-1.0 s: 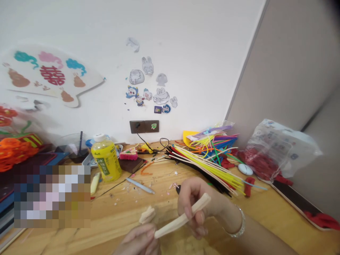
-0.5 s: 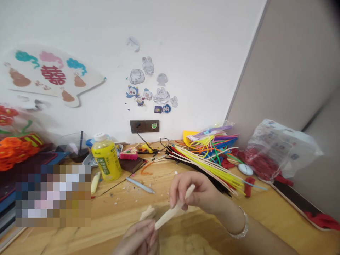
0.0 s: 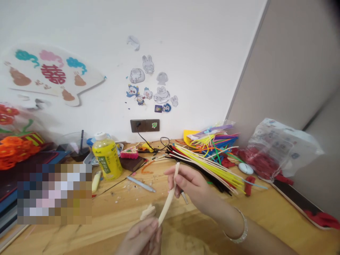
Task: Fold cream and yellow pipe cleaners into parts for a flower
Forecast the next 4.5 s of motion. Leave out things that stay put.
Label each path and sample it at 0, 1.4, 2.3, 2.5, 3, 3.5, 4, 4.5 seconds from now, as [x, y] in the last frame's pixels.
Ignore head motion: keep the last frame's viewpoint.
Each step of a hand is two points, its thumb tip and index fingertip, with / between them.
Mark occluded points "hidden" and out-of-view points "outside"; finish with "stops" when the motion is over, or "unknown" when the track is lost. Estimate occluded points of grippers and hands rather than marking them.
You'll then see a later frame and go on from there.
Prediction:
long cream pipe cleaner: [170, 198] [150, 214] [151, 209] [150, 212] [151, 217] [154, 216] [154, 216] [150, 211]
right hand: [175, 176]/[166, 177] [156, 215]/[153, 218] [157, 212]/[160, 217] [157, 212]/[159, 220] [158, 219]/[162, 223] [153, 221]/[159, 221] [152, 228]/[156, 227] [153, 220]/[157, 221]

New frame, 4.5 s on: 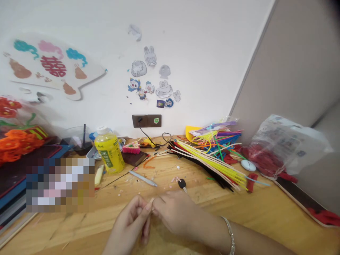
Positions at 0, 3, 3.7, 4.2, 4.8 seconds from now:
long cream pipe cleaner: [152, 204] [160, 202] [159, 199] stops
left hand: [152, 201]/[148, 215] [148, 206]/[143, 232] [149, 203]/[143, 226] [151, 206]/[143, 228] [151, 208]/[148, 225]
right hand: [155, 213]/[158, 214] [169, 196]/[172, 199] [167, 193]/[170, 197] [168, 194]/[169, 198] [170, 190]/[171, 196]

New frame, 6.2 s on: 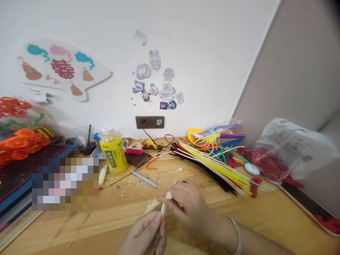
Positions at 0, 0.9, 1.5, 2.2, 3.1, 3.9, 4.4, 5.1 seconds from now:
long cream pipe cleaner: [165, 205] [160, 214] [162, 211] [162, 213] [162, 216] [158, 210] [159, 210] [159, 206]
left hand: [161, 213]/[162, 235] [160, 208]/[162, 228] [167, 217]/[164, 238] [168, 219]/[170, 225] [165, 227]/[172, 218] [153, 214]/[154, 227] [153, 216]/[154, 230] [153, 212]/[152, 227]
right hand: [166, 200]/[166, 206] [161, 211]/[155, 204] [162, 208]/[164, 211] [163, 211]/[167, 214] [162, 211]/[165, 220] [161, 204]/[166, 212] [162, 204]/[167, 214] [163, 201]/[165, 210]

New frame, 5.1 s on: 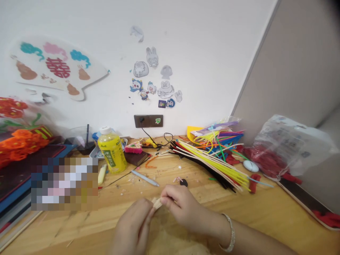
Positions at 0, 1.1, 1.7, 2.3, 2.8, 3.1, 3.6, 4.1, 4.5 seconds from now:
long cream pipe cleaner: [158, 204] [158, 194] [157, 194] [158, 209] [151, 228] [153, 222] [156, 215] hidden hidden
small folded cream pipe cleaner piece: [154, 200] [152, 195] [152, 199] [155, 213] [147, 227] [147, 221] [151, 220] [152, 216] [152, 217]
left hand: [152, 210]/[151, 225] [155, 196]/[158, 193] [156, 206]/[158, 195] [156, 215]/[162, 209] [153, 227]/[155, 226] [148, 222]/[153, 227] [149, 220]/[153, 220] [150, 217]/[154, 217] [145, 229]/[155, 226]
right hand: [162, 199]/[163, 208] [160, 193]/[160, 193] [160, 200]/[157, 196] [152, 231]/[152, 206] [148, 236]/[149, 230] [148, 232]/[151, 225] [153, 220]/[154, 219] [154, 222]/[147, 216] [150, 234]/[148, 234]

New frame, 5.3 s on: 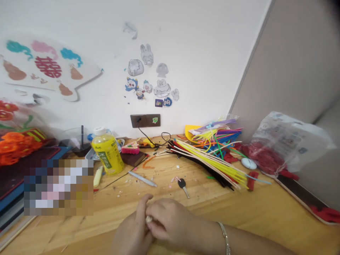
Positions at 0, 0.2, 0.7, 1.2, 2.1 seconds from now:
small folded cream pipe cleaner piece: [149, 220] [153, 206] [151, 206] [148, 203] [154, 197]
left hand: [148, 222]/[150, 197] [152, 214]/[153, 197] [158, 211]/[164, 208] [155, 205]/[156, 218] [151, 208]/[154, 196]
right hand: [150, 223]/[149, 222] [157, 206]/[154, 209] [154, 214]/[149, 199] [156, 200]/[155, 199] [163, 206]/[152, 190]

